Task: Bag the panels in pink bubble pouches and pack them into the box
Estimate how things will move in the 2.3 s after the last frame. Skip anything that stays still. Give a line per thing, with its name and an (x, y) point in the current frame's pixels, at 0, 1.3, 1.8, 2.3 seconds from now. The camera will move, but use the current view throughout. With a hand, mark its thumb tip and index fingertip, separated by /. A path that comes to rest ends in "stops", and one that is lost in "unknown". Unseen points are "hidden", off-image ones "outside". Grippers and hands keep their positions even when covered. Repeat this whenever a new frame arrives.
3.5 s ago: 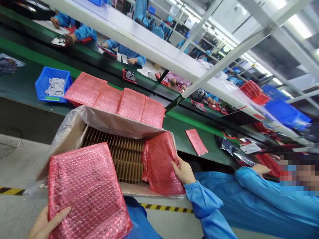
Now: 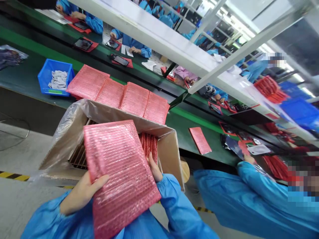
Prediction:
first stack of pink bubble pouches: (121, 176) hidden (137, 149) (137, 149)
left hand: (108, 174)/(111, 172) (120, 196)/(124, 185) (146, 166)/(146, 162) (150, 109)/(147, 108)

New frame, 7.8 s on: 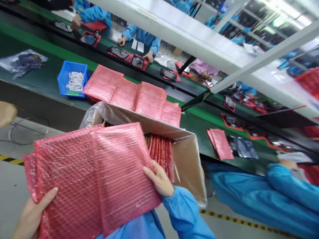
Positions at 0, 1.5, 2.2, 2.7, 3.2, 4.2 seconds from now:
second stack of pink bubble pouches: (70, 186) (81, 184) (78, 187) (79, 190) (77, 191) (87, 187)
pink bubble pouch: hidden hidden (165, 163) (145, 157) (144, 156) (144, 163)
right hand: (146, 168)/(144, 165) (114, 168)/(115, 170) (176, 163)/(176, 156) (145, 155)/(149, 143) (144, 159)/(146, 149) unknown

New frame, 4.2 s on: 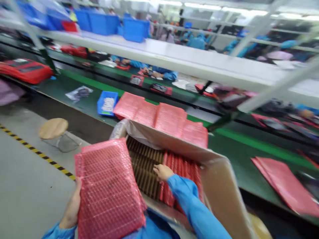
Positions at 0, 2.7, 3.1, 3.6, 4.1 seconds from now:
second stack of pink bubble pouches: (110, 189) (109, 196) (109, 197) (110, 190) (109, 191)
pink bubble pouch: hidden hidden (159, 181) (165, 173) (160, 176)

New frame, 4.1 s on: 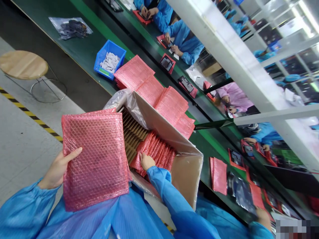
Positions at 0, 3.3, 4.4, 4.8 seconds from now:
pink bubble pouch: hidden hidden (158, 165) (144, 149)
right hand: (137, 154)/(141, 154) (140, 148)/(142, 149) (169, 160)/(168, 158) (146, 144)/(150, 141)

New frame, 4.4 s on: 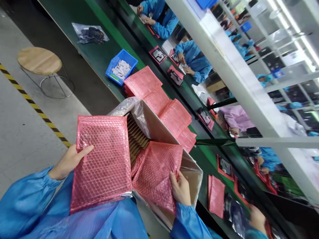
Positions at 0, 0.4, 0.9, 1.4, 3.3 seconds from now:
second stack of pink bubble pouches: (102, 161) (102, 161) (103, 157) (115, 164) hidden
pink bubble pouch: (159, 175) (144, 157) (141, 154) hidden hidden
left hand: (97, 146)/(96, 142) (95, 147)/(95, 144) (94, 146)/(92, 144) (110, 142)/(106, 139) (165, 110)/(164, 108)
right hand: (171, 171)/(168, 169) (148, 152)/(151, 150) (137, 152)/(141, 151) (143, 143)/(138, 144) (155, 149)/(153, 146)

